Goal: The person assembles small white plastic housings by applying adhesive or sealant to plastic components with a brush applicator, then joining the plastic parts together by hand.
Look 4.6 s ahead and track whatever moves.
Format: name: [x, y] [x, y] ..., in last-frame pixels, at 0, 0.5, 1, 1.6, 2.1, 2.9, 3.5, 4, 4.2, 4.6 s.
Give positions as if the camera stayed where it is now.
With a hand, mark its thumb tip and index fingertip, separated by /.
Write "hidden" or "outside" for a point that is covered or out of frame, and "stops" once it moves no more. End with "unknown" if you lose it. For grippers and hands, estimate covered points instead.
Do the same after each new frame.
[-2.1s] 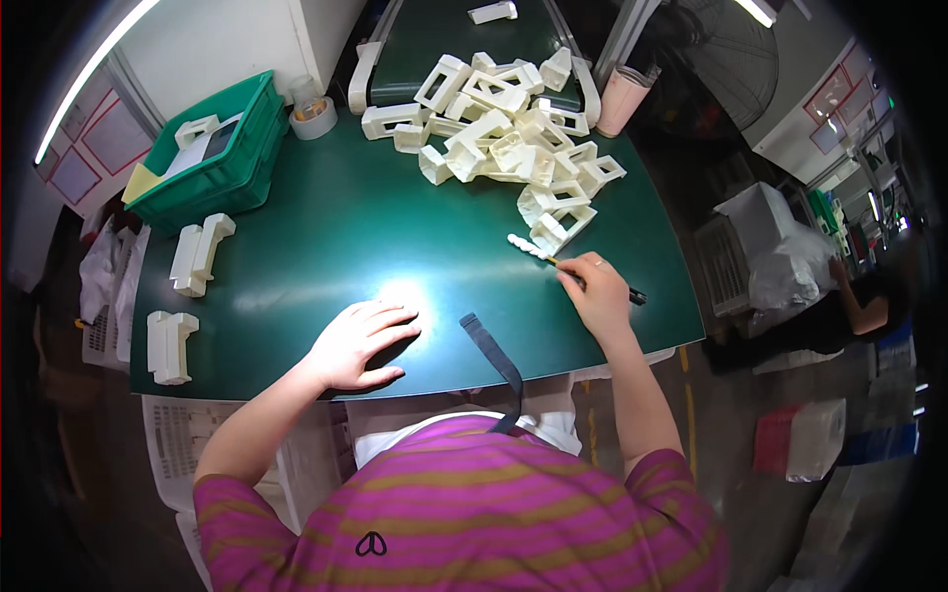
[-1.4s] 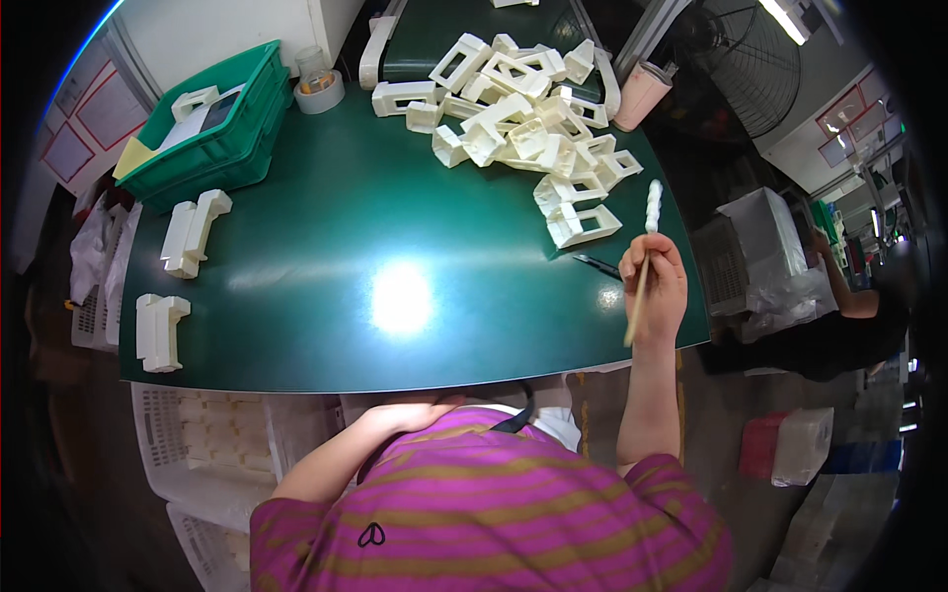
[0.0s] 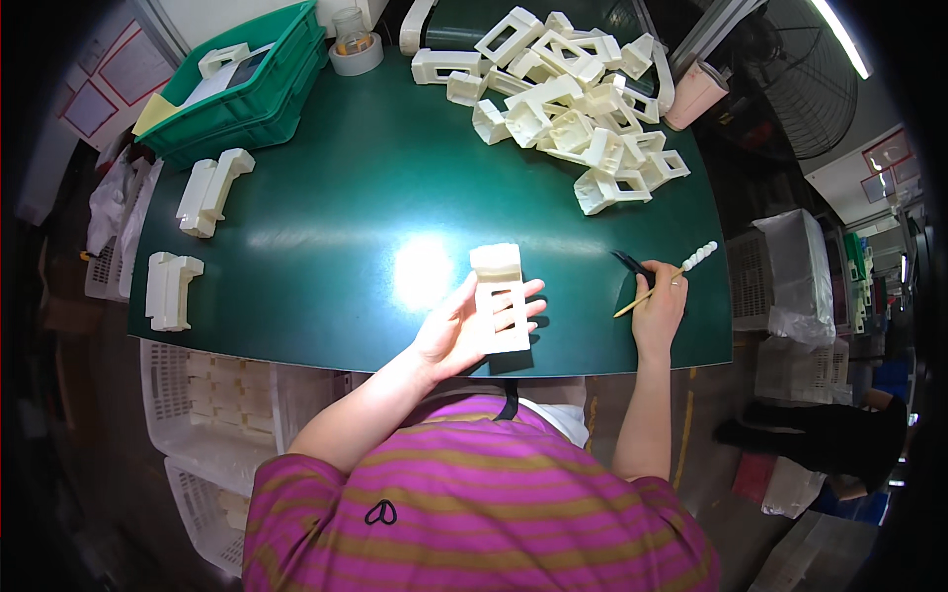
wooden swab stick with white tip: [667, 278] [609, 317] [589, 356] [577, 354] [575, 354] [575, 371] [573, 372] [592, 358] [673, 405] [699, 397]
black craft knife: [637, 269] [585, 308] [555, 347] [546, 345] [543, 344] [565, 377] [583, 375] [596, 373] [673, 423] [677, 424]
white plastic housing: [501, 297] [511, 353] [499, 361] [493, 365] [491, 366] [488, 368] [493, 365] [512, 366] [600, 386] [561, 319]
left hand: [472, 268]/[521, 270] [493, 332]/[524, 319] [492, 358]/[501, 326] [487, 357]/[497, 330] unknown
right hand: [639, 278]/[649, 266] [584, 318]/[580, 285] [555, 360]/[554, 333] [544, 360]/[543, 331] [543, 359]/[542, 333] [577, 355]/[556, 360] [584, 368]/[563, 365] [606, 342]/[583, 354] [681, 396]/[664, 398] [711, 383]/[702, 406]

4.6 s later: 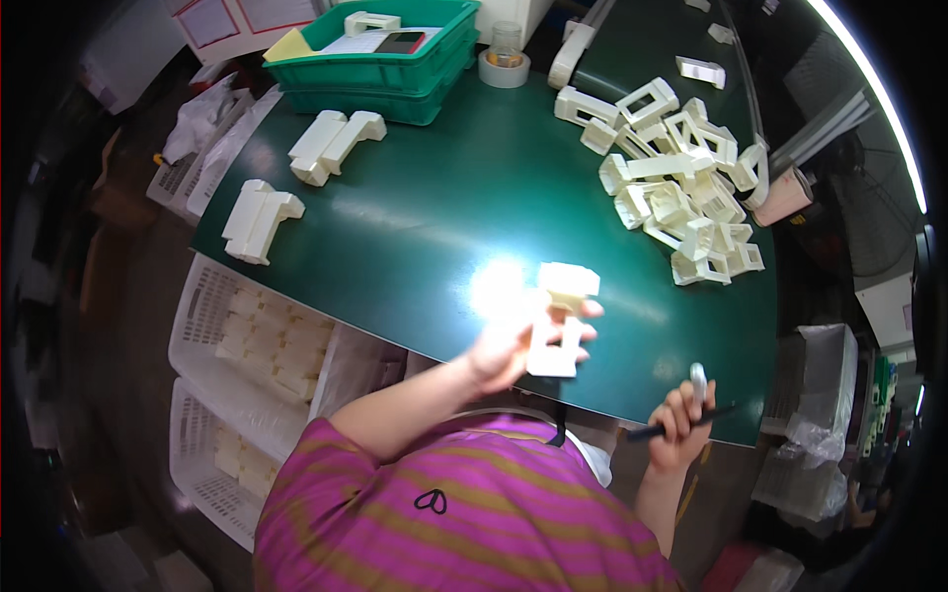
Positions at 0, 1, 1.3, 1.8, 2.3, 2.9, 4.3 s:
wooden swab stick with white tip: [699, 397] [709, 397] [714, 407] [711, 412] [710, 415] [771, 339] [701, 475]
black craft knife: [677, 423] [696, 424] [702, 438] [701, 440] [701, 438] hidden hidden
white plastic housing: [561, 318] [485, 245] [448, 231] [490, 202] [447, 149] [450, 142] [450, 142]
white plastic housing: [702, 266] [702, 266] [702, 266] [702, 266] [702, 266] [747, 333] [647, 442]
left hand: [542, 289]/[582, 290] [462, 214]/[500, 218] [451, 240]/[438, 210] [471, 225]/[493, 217] [429, 174]/[452, 155] [586, 364]/[610, 348] [654, 425]/[657, 420]
right hand: [712, 383]/[703, 406] [725, 395]/[715, 400] [731, 413]/[720, 416] [731, 415]/[720, 416] [730, 413]/[719, 414] [742, 332]/[764, 319] [676, 472]/[691, 445]

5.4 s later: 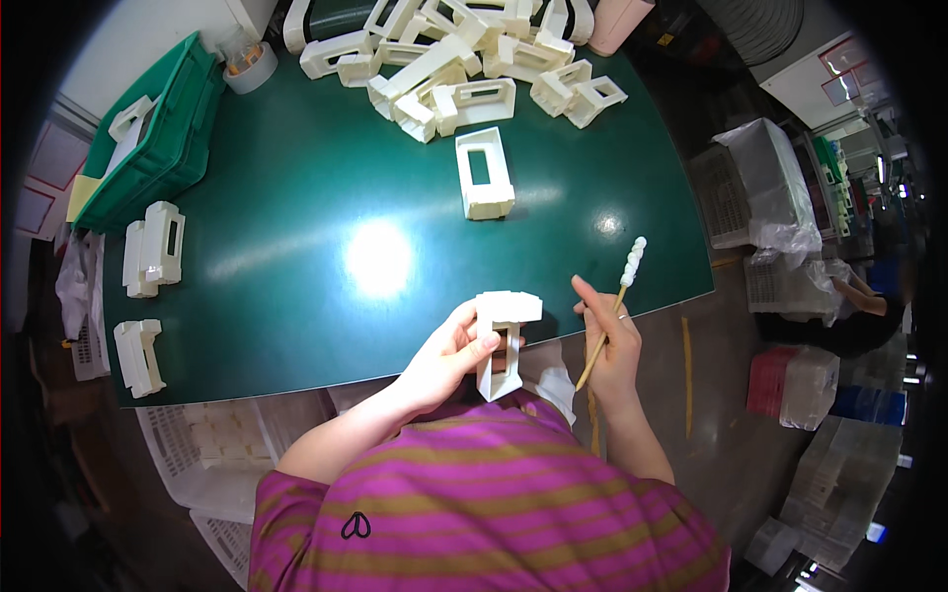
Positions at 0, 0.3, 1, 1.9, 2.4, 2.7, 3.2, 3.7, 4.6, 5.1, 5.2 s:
wooden swab stick with white tip: [610, 315] [609, 292] [552, 301] [587, 278] [564, 273] [565, 276] [526, 189] [563, 268] [560, 292] stops
black craft knife: hidden [614, 324] hidden [592, 293] [574, 290] [573, 294] [572, 287] [571, 276] hidden hidden hidden
white plastic housing: [502, 343] [464, 266] [439, 253] [335, 232] [214, 231] [185, 212] [176, 236] stops
white plastic housing: [484, 173] [484, 173] [484, 173] [484, 173] [484, 173] [484, 173] [482, 174] [429, 282] [476, 313] stops
left hand: [498, 334]/[509, 304] [468, 304]/[447, 235] [442, 289]/[424, 233] [336, 241]/[330, 209] [208, 259]/[203, 215] [185, 230]/[170, 197] [413, 297]/[420, 264] [402, 274]/[425, 228] [463, 290]/[492, 276] stops
right hand: [588, 309]/[582, 282] [653, 302]/[608, 269] [572, 293]/[541, 293] [605, 233]/[601, 267] [578, 237]/[577, 268] [588, 236]/[575, 271] [496, 222]/[500, 179] [540, 270]/[535, 262] [537, 310]/[513, 274] stops

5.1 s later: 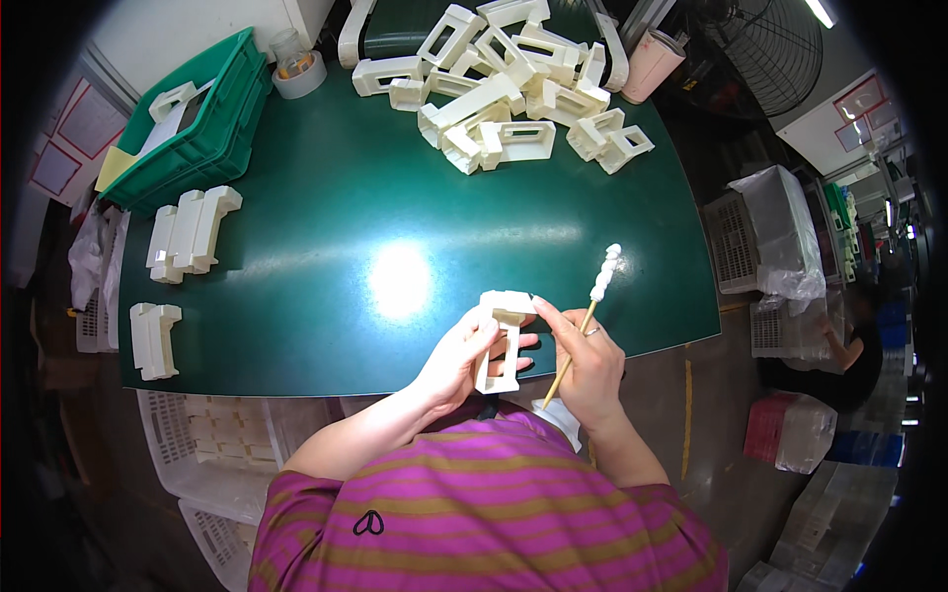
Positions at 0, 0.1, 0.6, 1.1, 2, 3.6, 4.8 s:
wooden swab stick with white tip: [584, 324] [588, 322] [630, 298] [573, 321] [580, 307] [603, 266] [598, 262]
black craft knife: hidden hidden hidden [571, 333] [601, 310] [600, 296] [607, 293]
white plastic housing: [501, 340] [502, 340] [480, 284] [478, 278] [486, 303] [381, 259] [215, 337]
left hand: [496, 318]/[517, 306] [495, 319]/[517, 308] [485, 309]/[473, 243] [481, 314]/[474, 249] [488, 337]/[493, 267] [360, 243]/[390, 223] [235, 357]/[220, 320]
right hand: [560, 337]/[543, 303] [563, 335]/[546, 302] [642, 293]/[625, 258] [591, 307]/[560, 318] [593, 268]/[582, 304] [618, 248]/[610, 267] [619, 248]/[608, 265]

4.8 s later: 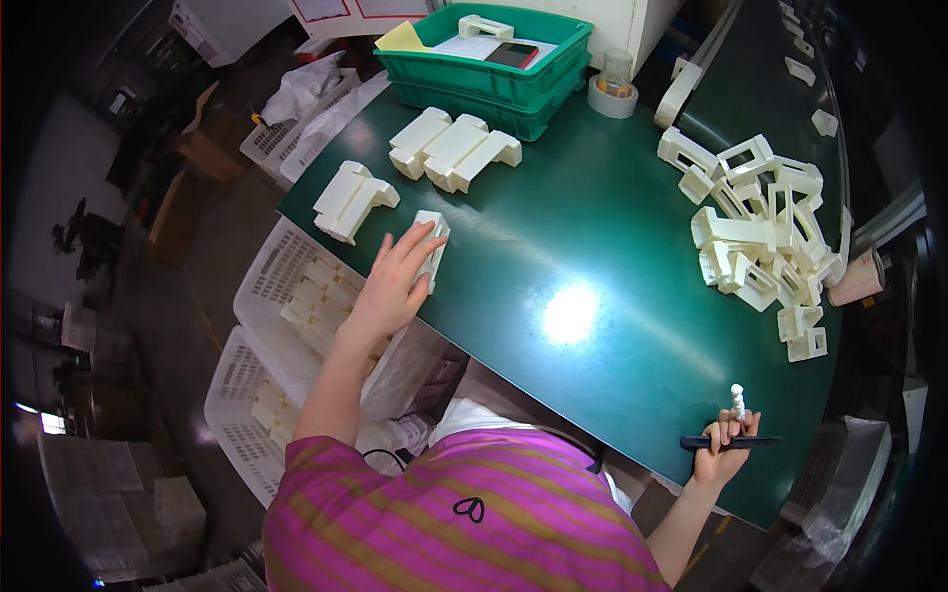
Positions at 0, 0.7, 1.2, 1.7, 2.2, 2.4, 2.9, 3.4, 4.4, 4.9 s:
wooden swab stick with white tip: [739, 414] [745, 410] [766, 289] [696, 411] [720, 436] [720, 436] [709, 444] [710, 441] [713, 446] [735, 435]
black craft knife: [729, 443] [733, 440] [759, 275] [687, 416] [700, 423] [704, 413] [690, 405] hidden hidden [731, 431]
white plastic housing: [428, 249] [381, 215] [374, 221] stops
white plastic housing: hidden hidden hidden [657, 388] [654, 405] [654, 402] [652, 417] [650, 421] [650, 418] [683, 360]
left hand: [429, 277]/[441, 240] [371, 244]/[370, 207] [612, 374]/[635, 356] [659, 377]/[674, 351] [657, 373]/[675, 384] [658, 369]/[677, 382] [666, 395]/[671, 390] [662, 402]/[669, 392] [663, 400]/[671, 395] [673, 383]/[686, 324]
right hand: [758, 414]/[745, 422] [771, 421]/[755, 411] [762, 290]/[766, 276] [679, 402]/[682, 397] [690, 425]/[713, 408] [701, 425]/[714, 404] [684, 434]/[697, 410] [693, 434]/[703, 410] [691, 435]/[703, 412] [744, 438]/[747, 411]

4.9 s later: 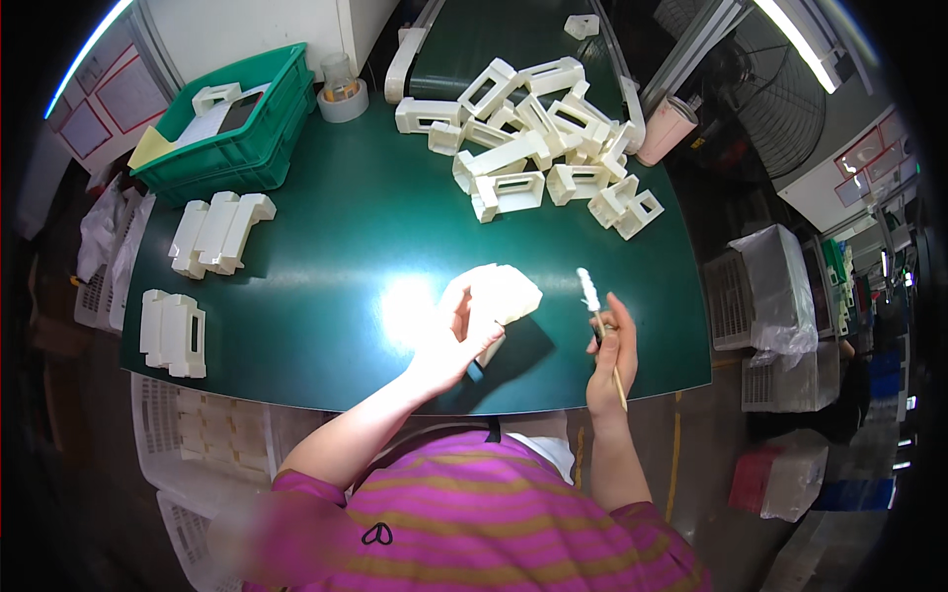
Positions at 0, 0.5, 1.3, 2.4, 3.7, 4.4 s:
wooden swab stick with white tip: [603, 336] [571, 350] [589, 332] [588, 327] [583, 320] [585, 318]
black craft knife: [597, 334] [572, 379] [609, 346] [595, 347] [596, 341] [598, 340]
white plastic housing: [502, 303] [483, 292] [497, 318] [480, 303] [316, 281] [261, 238]
left hand: [504, 329]/[488, 270] [489, 319]/[472, 264] [495, 341]/[496, 284] [481, 314]/[472, 279] [330, 295]/[339, 266] [285, 284]/[278, 252]
right hand: [613, 334]/[603, 308] [589, 348]/[567, 342] [624, 305]/[596, 328] [625, 316]/[589, 325] [606, 302]/[592, 316] [611, 302]/[596, 318]

